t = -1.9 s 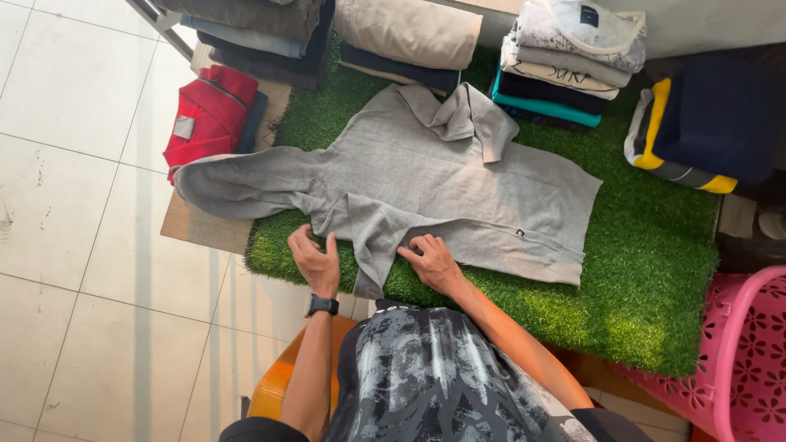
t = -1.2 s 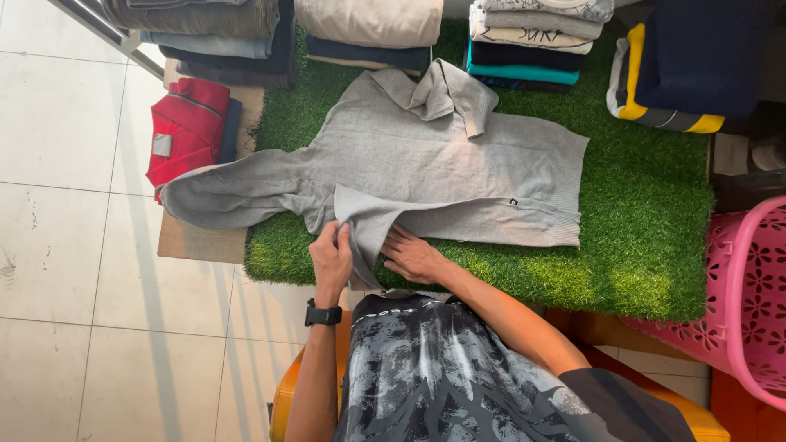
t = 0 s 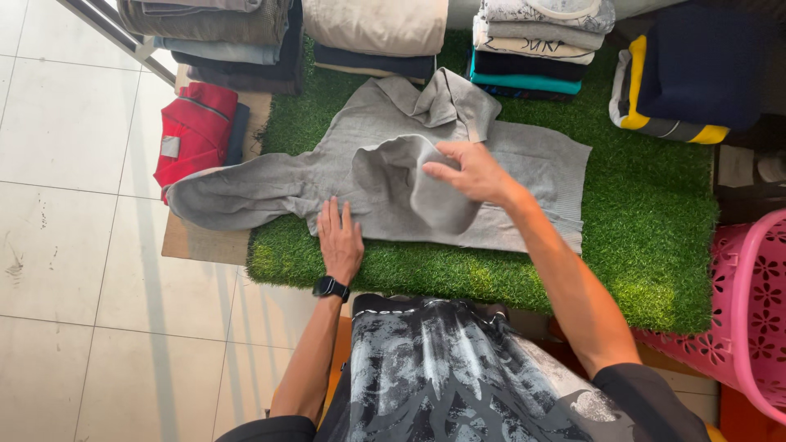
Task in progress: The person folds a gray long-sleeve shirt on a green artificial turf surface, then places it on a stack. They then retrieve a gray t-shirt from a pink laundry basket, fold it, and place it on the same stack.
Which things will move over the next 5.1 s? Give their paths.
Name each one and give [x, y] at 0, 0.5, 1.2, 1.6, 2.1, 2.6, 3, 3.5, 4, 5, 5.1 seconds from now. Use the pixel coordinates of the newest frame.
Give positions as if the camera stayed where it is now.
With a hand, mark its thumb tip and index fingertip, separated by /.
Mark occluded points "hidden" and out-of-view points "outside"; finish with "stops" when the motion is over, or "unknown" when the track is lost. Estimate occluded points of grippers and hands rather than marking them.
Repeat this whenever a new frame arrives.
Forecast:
gray hooded long-sleeve shirt: [399, 178] [400, 178] [409, 177] [410, 182] [412, 180] [414, 175] [409, 176] [411, 177] [416, 188] [413, 177] [412, 177]
left hand: [357, 223]/[345, 201] [398, 221]/[390, 203] [417, 230]/[399, 199] [413, 229]/[395, 212] [364, 213]/[358, 191] [368, 202]/[361, 188] [364, 199]/[352, 192] [362, 199]/[352, 188] [393, 216]/[378, 188] [357, 215]/[332, 195] [368, 205]/[345, 183]
right hand: [426, 168]/[425, 161] [475, 116]/[473, 107] [536, 175]/[547, 179] [529, 237]/[541, 234] [560, 209]/[582, 211] [583, 193]/[593, 188] [587, 213]/[592, 209] [594, 215]/[597, 213] [595, 214]/[602, 212] [522, 224]/[556, 210] [524, 214]/[557, 199]

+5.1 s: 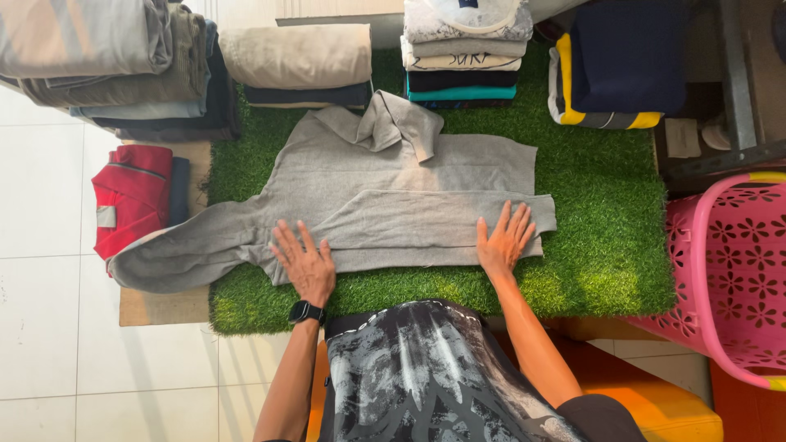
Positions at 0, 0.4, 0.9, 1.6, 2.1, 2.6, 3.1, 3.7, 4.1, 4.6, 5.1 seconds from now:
gray hooded long-sleeve shirt: [364, 203] [361, 204] [364, 201] [366, 197] [364, 194] [367, 195] [371, 195] [377, 203] [376, 215] [374, 218] [374, 223]
left hand: [323, 238]/[297, 220] [335, 231]/[312, 210] [322, 232]/[306, 210] [338, 152]/[330, 146] [344, 127]/[337, 134] [321, 135]/[326, 143] [309, 140]/[316, 146] [299, 202]/[304, 201] [300, 236]/[307, 234] [308, 242]/[308, 236] [325, 250]/[305, 247]
right hand: [481, 220]/[511, 200] [471, 215]/[495, 193] [484, 210]/[507, 191] [422, 147]/[425, 142] [447, 198]/[442, 196] [485, 156]/[495, 136] [491, 143]/[493, 138] [502, 169]/[507, 164] [497, 196]/[506, 189] [509, 201]/[513, 186] [496, 193]/[507, 175]

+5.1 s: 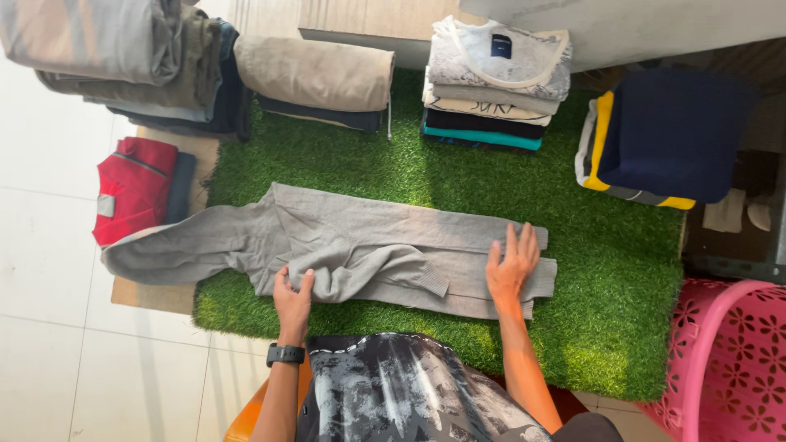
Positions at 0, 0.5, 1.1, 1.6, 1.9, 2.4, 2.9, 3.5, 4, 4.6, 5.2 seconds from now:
gray hooded long-sleeve shirt: [365, 252] [363, 249] [349, 247] [342, 246] [330, 248] [318, 258] [300, 269] [325, 255] [337, 247] [349, 241] [356, 235]
left hand: [310, 272]/[293, 263] [310, 209]/[294, 186] [305, 222]/[290, 201] [308, 277]/[298, 260] [309, 277]/[308, 263] [303, 280]/[304, 258] [301, 273]/[302, 247] [294, 252]/[303, 238] [299, 219]/[302, 214] [310, 206]/[307, 199] [329, 212]/[310, 188]
right hand: [496, 242]/[512, 225] [482, 233]/[508, 212] [423, 277]/[442, 249] [430, 277]/[427, 268] [438, 301]/[438, 293] [419, 395]/[423, 361] outside [473, 375]/[469, 367] [531, 306]/[522, 298] [542, 257]/[531, 253] [542, 248]/[550, 237]

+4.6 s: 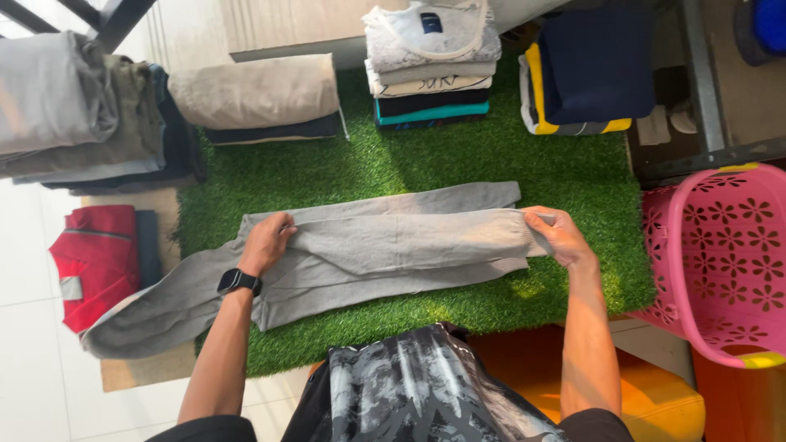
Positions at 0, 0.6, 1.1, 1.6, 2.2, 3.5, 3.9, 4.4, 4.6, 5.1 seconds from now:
gray hooded long-sleeve shirt: [344, 252] [348, 245] [355, 246] [358, 247] [351, 243] [327, 265] [328, 278] [349, 263] [354, 255] [348, 258]
left hand: [294, 229]/[289, 223] [315, 230]/[290, 211] [373, 248]/[326, 221] [365, 248]/[315, 231] [195, 313]/[168, 322] [112, 282]/[99, 279] [237, 249]/[229, 245] [360, 255]/[354, 244] [358, 266]/[349, 248] [273, 294]/[231, 267]
right hand: [528, 215]/[517, 215] [524, 209]/[527, 197] [533, 202]/[547, 188] [455, 229]/[482, 202] [389, 236]/[404, 202] [329, 273]/[325, 235] [315, 258]/[309, 242] [364, 228]/[347, 236] [362, 230]/[356, 230] [285, 245]/[275, 224]

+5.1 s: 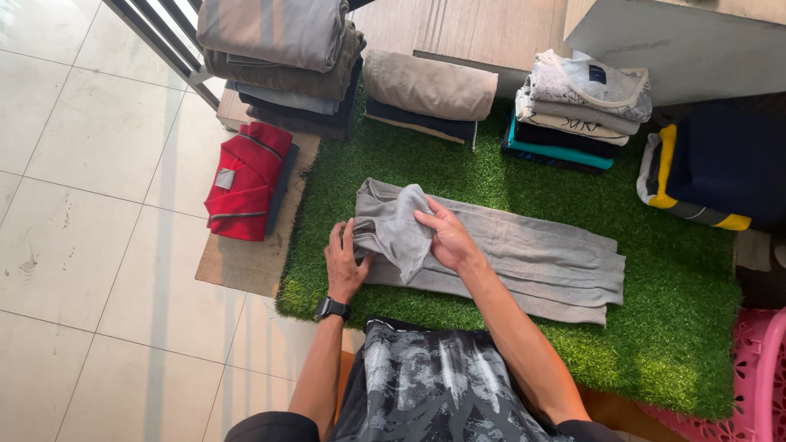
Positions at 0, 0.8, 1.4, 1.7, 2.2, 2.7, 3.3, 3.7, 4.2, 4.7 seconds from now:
left hand: [368, 258]/[351, 219] [354, 252]/[350, 245] [377, 208]/[370, 182] [403, 221]/[393, 190] [425, 232]/[411, 201] [435, 247]/[427, 219] [433, 278]/[443, 248] [431, 283]/[441, 271] [467, 274]/[464, 237] [397, 243]/[382, 224]
right hand: [416, 212]/[409, 193] [460, 242]/[467, 220] [462, 260]/[458, 241] [470, 258]/[468, 244] [457, 272]/[473, 245] [466, 272]/[494, 252] [460, 270]/[457, 263] [474, 280]/[481, 269] [464, 290]/[470, 269] [466, 284]/[467, 270]

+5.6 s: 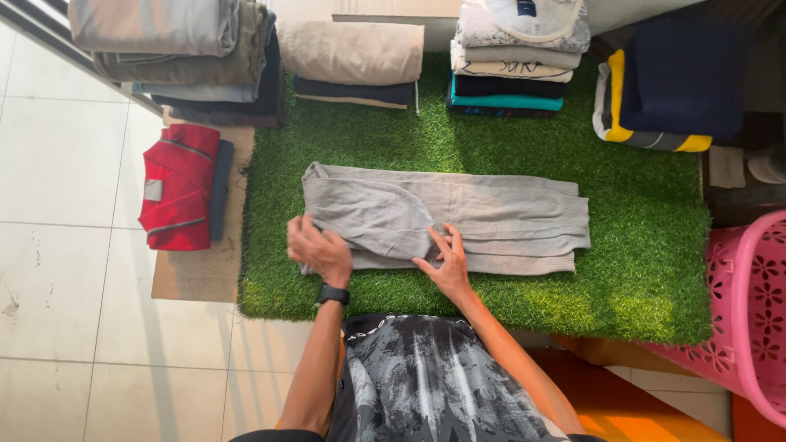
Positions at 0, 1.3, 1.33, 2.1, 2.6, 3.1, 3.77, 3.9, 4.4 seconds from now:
gray hooded long-sleeve shirt: [420, 221] [424, 222] [424, 223] [438, 221] [444, 222] [437, 222] [446, 219] [446, 216] [428, 222]
left hand: [327, 232]/[312, 215] [418, 229]/[412, 204] [419, 228]/[411, 205] [560, 265]/[567, 221] [566, 235]/[564, 212] [572, 240]/[557, 207] [552, 207]/[536, 195] [555, 208]/[538, 193] [497, 221]/[493, 215]
right hand: [415, 261]/[428, 228] [560, 226]/[572, 233] [559, 225]/[573, 231] [574, 223]/[573, 215] [594, 234]/[565, 217] [589, 226]/[561, 209] [591, 218]/[555, 197] [578, 217]/[550, 191] [555, 231]/[525, 200]

